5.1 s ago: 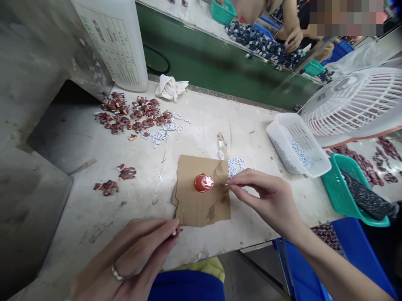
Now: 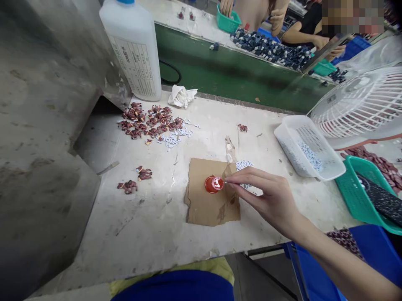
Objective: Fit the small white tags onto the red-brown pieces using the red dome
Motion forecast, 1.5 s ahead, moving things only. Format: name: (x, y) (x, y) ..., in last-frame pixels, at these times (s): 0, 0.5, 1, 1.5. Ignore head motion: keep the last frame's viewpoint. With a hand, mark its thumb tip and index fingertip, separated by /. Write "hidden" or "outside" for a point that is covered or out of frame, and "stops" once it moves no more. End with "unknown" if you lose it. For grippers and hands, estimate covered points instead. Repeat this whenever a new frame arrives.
red-brown piece: hidden hidden (176, 245) (202, 231)
small white tag: (224, 181) (221, 183) (226, 184) (217, 222)
right hand: (235, 185)/(225, 184) (233, 186)/(223, 185) (234, 186)/(228, 185) (222, 223)/(216, 224)

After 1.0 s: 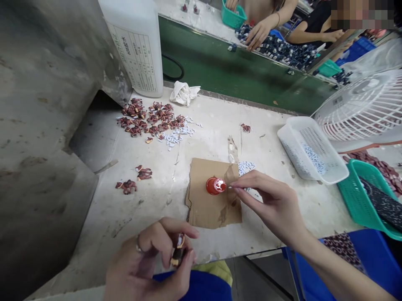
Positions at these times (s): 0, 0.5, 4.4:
red-brown piece: (178, 253) (203, 238) (250, 134)
small white tag: (229, 186) (220, 227) hidden
left hand: (182, 252)/(164, 272) (199, 239)/(195, 230) (191, 248)/(199, 239)
right hand: (237, 189)/(232, 188) (225, 228)/(220, 231) (228, 232)/(222, 234)

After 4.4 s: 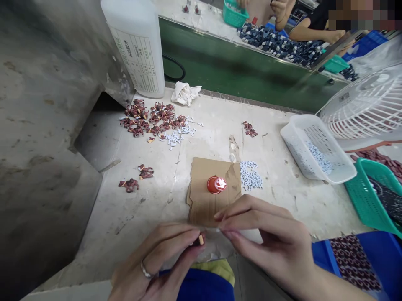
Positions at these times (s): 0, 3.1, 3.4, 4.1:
red-brown piece: (199, 240) (253, 141) stops
red-brown piece: hidden hidden (182, 235) (192, 228)
small white tag: hidden hidden (256, 201) (238, 192)
right hand: (227, 230)/(221, 231) (264, 204)/(258, 201) (260, 203)/(259, 199) (247, 196)/(240, 193)

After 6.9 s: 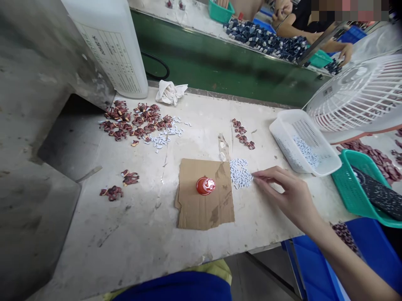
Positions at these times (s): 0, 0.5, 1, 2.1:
red-brown piece: hidden hidden (154, 234) (186, 234)
small white tag: hidden (252, 178) (236, 184) (212, 212)
right hand: (258, 180)/(253, 177) (257, 181)/(253, 179) (241, 185)/(240, 183) (222, 214)/(215, 216)

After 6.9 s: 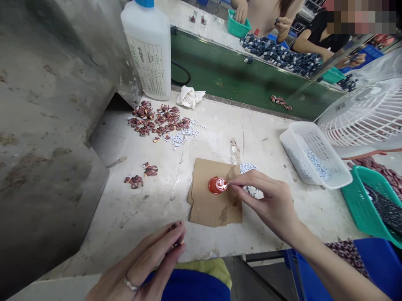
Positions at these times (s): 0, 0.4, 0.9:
red-brown piece: (178, 238) (193, 220) (200, 228)
small white tag: (226, 184) (224, 203) (209, 223)
left hand: (174, 247)/(181, 225) (185, 228)/(192, 221) (194, 234)/(198, 225)
right hand: (235, 186)/(229, 185) (230, 205)/(226, 205) (217, 228)/(211, 226)

